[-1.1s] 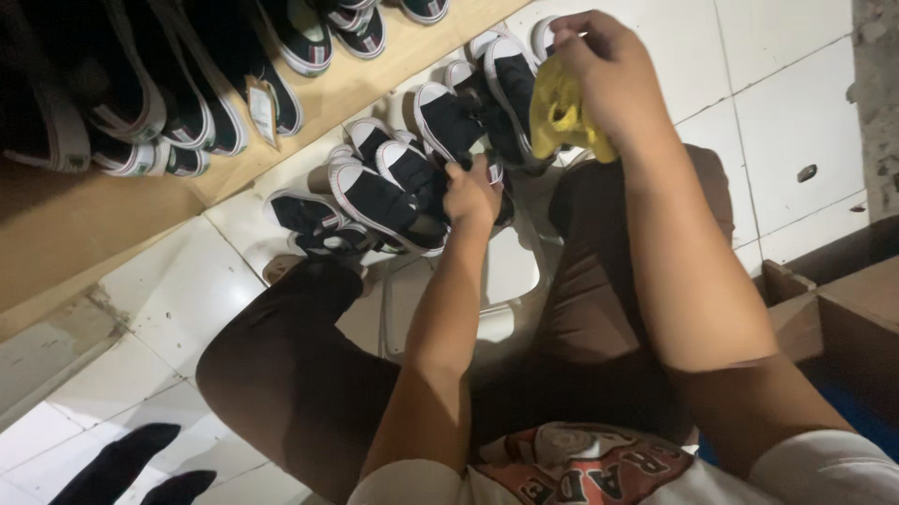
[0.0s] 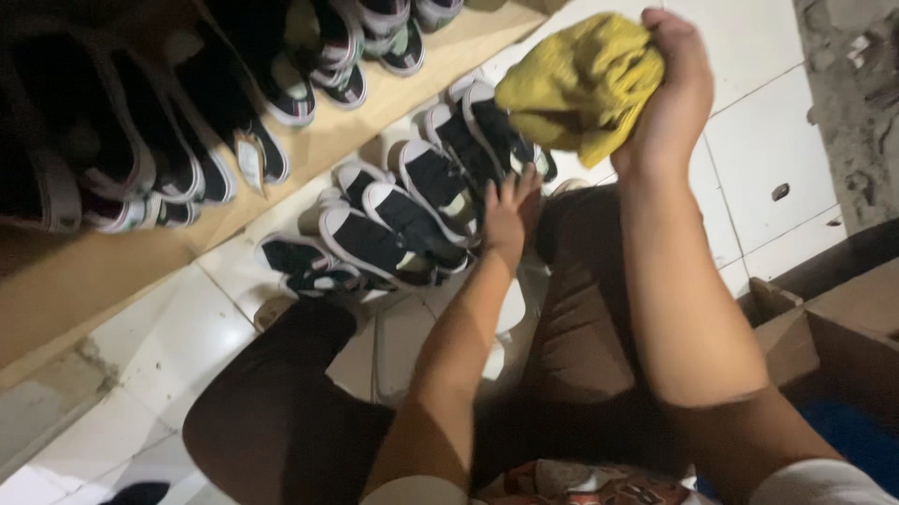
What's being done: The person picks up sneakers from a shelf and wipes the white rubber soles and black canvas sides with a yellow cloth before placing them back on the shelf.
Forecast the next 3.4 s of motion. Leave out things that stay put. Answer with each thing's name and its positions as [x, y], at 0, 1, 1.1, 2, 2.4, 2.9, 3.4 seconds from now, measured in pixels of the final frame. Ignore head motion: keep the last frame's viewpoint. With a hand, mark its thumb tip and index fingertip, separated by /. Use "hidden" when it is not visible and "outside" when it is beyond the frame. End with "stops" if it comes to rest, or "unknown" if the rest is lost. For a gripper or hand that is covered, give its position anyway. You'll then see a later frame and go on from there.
yellow cloth: [579, 84] [458, 178] [432, 204] [390, 228] [410, 269] [357, 206] [418, 201]
black strap sneaker with white toe: [440, 189] [424, 211] [404, 215] [340, 207] [333, 243] [313, 246] [329, 211]
left hand: [505, 216]/[546, 173] [481, 284]/[454, 268] [467, 293]/[444, 289] [374, 274]/[374, 272] [333, 282]/[336, 267] [294, 278]/[318, 260] [306, 257]/[323, 232]
right hand: [666, 38]/[651, 31] [430, 194]/[438, 144] [410, 234]/[401, 182] [379, 277]/[352, 240] [428, 269]/[413, 241] [397, 275]/[351, 250] [456, 214]/[435, 172]

